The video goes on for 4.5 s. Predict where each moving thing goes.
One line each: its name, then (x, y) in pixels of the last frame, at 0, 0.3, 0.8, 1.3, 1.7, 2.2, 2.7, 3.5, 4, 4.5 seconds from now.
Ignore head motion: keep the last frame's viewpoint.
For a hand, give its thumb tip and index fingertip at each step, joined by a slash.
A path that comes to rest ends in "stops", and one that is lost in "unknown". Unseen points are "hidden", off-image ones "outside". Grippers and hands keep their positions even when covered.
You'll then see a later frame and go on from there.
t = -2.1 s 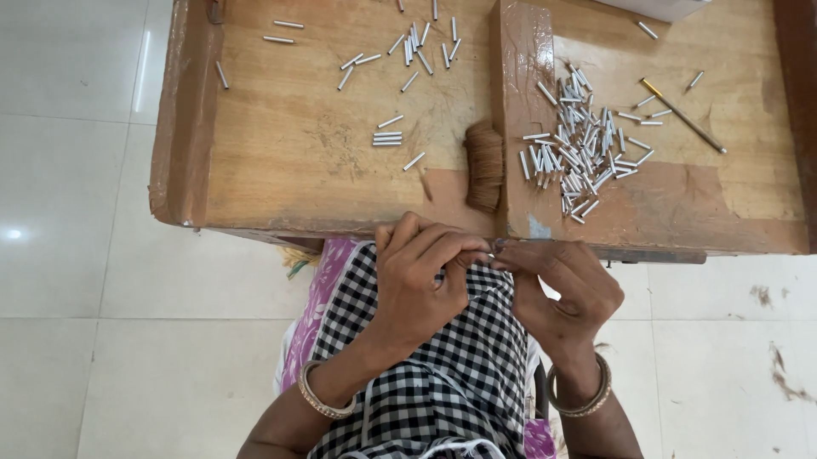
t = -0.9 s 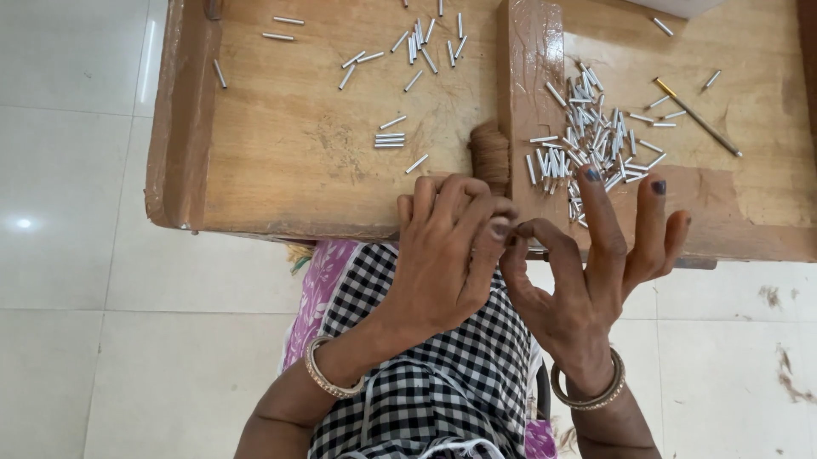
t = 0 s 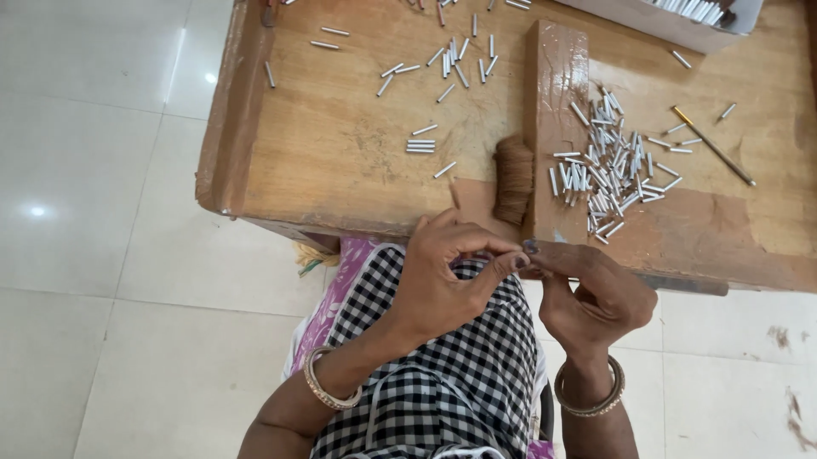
small silver metal tube: (444, 170) (451, 185) (520, 254) (510, 247) (508, 246) (509, 255) hidden hidden hidden hidden
left hand: (521, 264)/(514, 256) (438, 182)/(438, 175) (508, 249)/(506, 243) (501, 240)/(493, 233) (489, 236)/(486, 232) (491, 244)/(487, 247) (509, 270)/(492, 206) (504, 223)/(505, 205) (522, 244)/(519, 237) (518, 254)/(513, 247)
right hand: (534, 249)/(537, 247) (547, 241)/(540, 236) (548, 246)/(544, 248) (533, 250)/(531, 235) (522, 247)/(519, 229) (532, 253)/(530, 249) (540, 227)/(551, 217) (530, 230)/(535, 223) (524, 250)/(551, 219) (534, 251)/(537, 240)

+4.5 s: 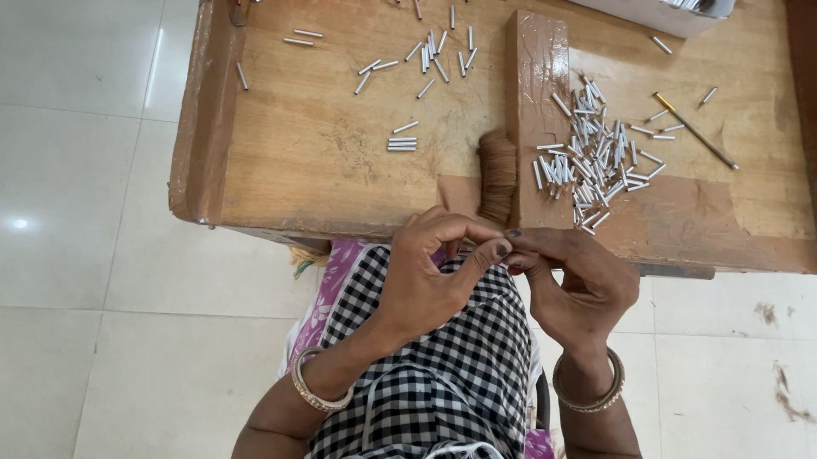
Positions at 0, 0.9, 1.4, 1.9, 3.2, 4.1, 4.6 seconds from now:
small silver metal tube: (402, 144) (498, 245) (502, 246) (499, 243) hidden hidden hidden
left hand: (506, 249)/(500, 242) (473, 244)/(478, 231) (488, 235)/(481, 227) (472, 233)/(474, 222) (484, 233)/(483, 183) (504, 234)/(502, 225) (506, 252)/(502, 244)
right hand: (522, 245)/(524, 234) (517, 242)/(525, 239) (537, 239)/(525, 237) (517, 245)/(517, 229) (500, 206)/(507, 203) (515, 242)/(536, 215) (535, 240)/(531, 239)

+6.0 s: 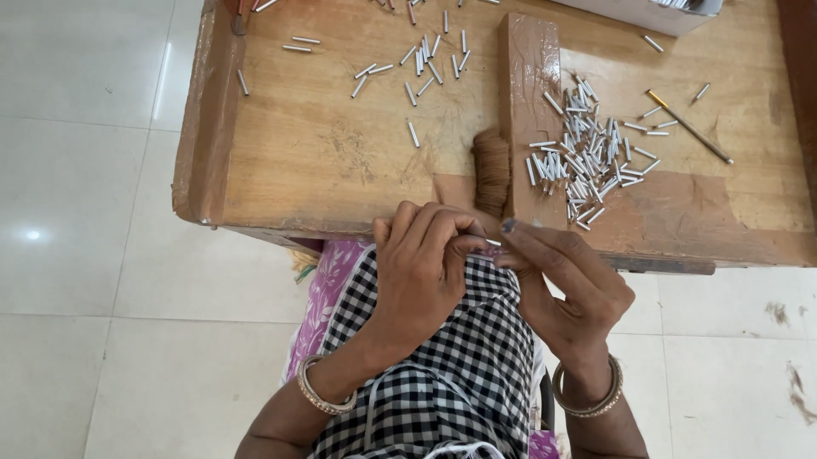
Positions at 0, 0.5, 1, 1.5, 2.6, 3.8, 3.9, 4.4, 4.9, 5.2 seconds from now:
small silver metal tube: (414, 134) (414, 134) (414, 134) (414, 134) (414, 134) (462, 191) (502, 235) (507, 241) (494, 240) (493, 238)
left hand: (476, 235)/(469, 232) (471, 235)/(468, 236) (479, 247)/(477, 251) (492, 261)/(472, 199) (499, 229)/(498, 223) (444, 190)/(447, 180) (466, 235)/(484, 221) (485, 233)/(485, 228) (477, 231)/(475, 225) (470, 232)/(471, 225)
right hand: (516, 245)/(512, 231) (516, 244)/(514, 219) (524, 254)/(515, 250) (520, 209)/(528, 206) (525, 226)/(536, 217) (536, 235)/(530, 231) (530, 240)/(527, 235) (536, 234)/(530, 235) (518, 241)/(506, 231) (509, 239)/(506, 219)

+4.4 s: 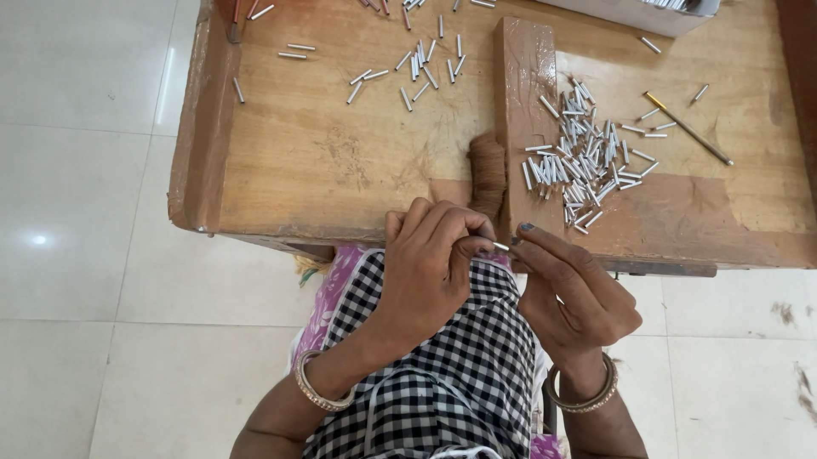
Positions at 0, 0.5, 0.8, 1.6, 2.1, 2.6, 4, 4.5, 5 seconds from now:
left hand: (482, 237)/(482, 232) (474, 236)/(472, 230) (467, 236)/(467, 230) (476, 242)/(474, 239) (469, 244)/(476, 248) (467, 255)/(481, 259) (512, 223)/(508, 201) (502, 245)/(503, 240) (488, 242)/(487, 230)
right hand: (532, 239)/(525, 239) (515, 245)/(502, 236) (506, 243)/(502, 224) (504, 244)/(505, 244) (510, 247)/(507, 249) (519, 251)/(510, 260) (525, 225)/(531, 224) (546, 237)/(537, 234) (535, 237)/(520, 232)

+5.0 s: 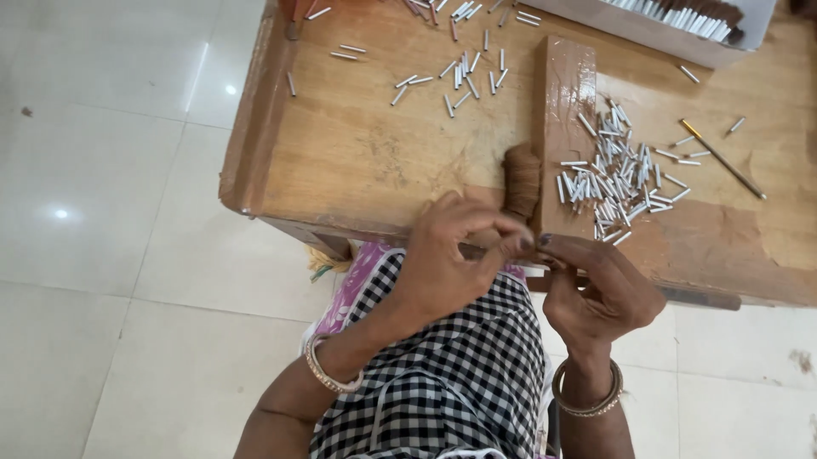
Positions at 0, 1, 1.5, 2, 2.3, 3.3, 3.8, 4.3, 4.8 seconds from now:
small silver metal tube: (398, 94) (539, 260) (527, 248) (523, 244) (519, 261) hidden hidden hidden hidden
left hand: (521, 245)/(521, 233) (514, 253)/(525, 239) (488, 245)/(508, 224) (483, 242)/(499, 226) (495, 254)/(507, 242) (518, 222)/(526, 189) (546, 234)/(542, 223) (542, 255)/(541, 249) (539, 254)/(539, 246)
right hand: (567, 245)/(555, 239) (561, 252)/(566, 252) (546, 252)/(555, 230) (545, 251)/(546, 223) (551, 257)/(541, 255) (535, 216)/(539, 210) (557, 248)/(574, 247) (577, 247)/(570, 245) (574, 246)/(568, 241)

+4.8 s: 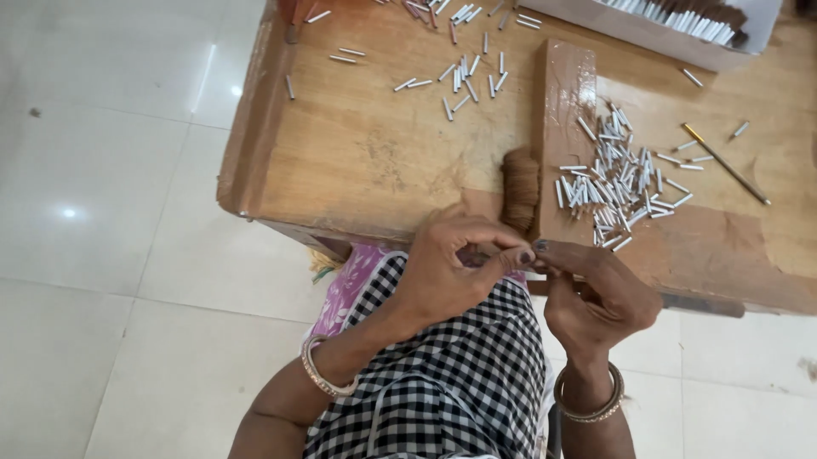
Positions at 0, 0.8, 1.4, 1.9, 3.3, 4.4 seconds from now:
small silver metal tube: (405, 84) (547, 261) (529, 252) (512, 242) hidden hidden
left hand: (523, 258)/(523, 250) (520, 259)/(519, 249) (512, 247)/(504, 242) (499, 249)/(497, 235) (505, 223)/(510, 190) (526, 254)/(528, 254)
right hand: (558, 250)/(552, 245) (549, 260)/(558, 259) (543, 256)/(544, 250) (534, 256)/(521, 240) (521, 215)/(523, 208) (572, 248)/(558, 244)

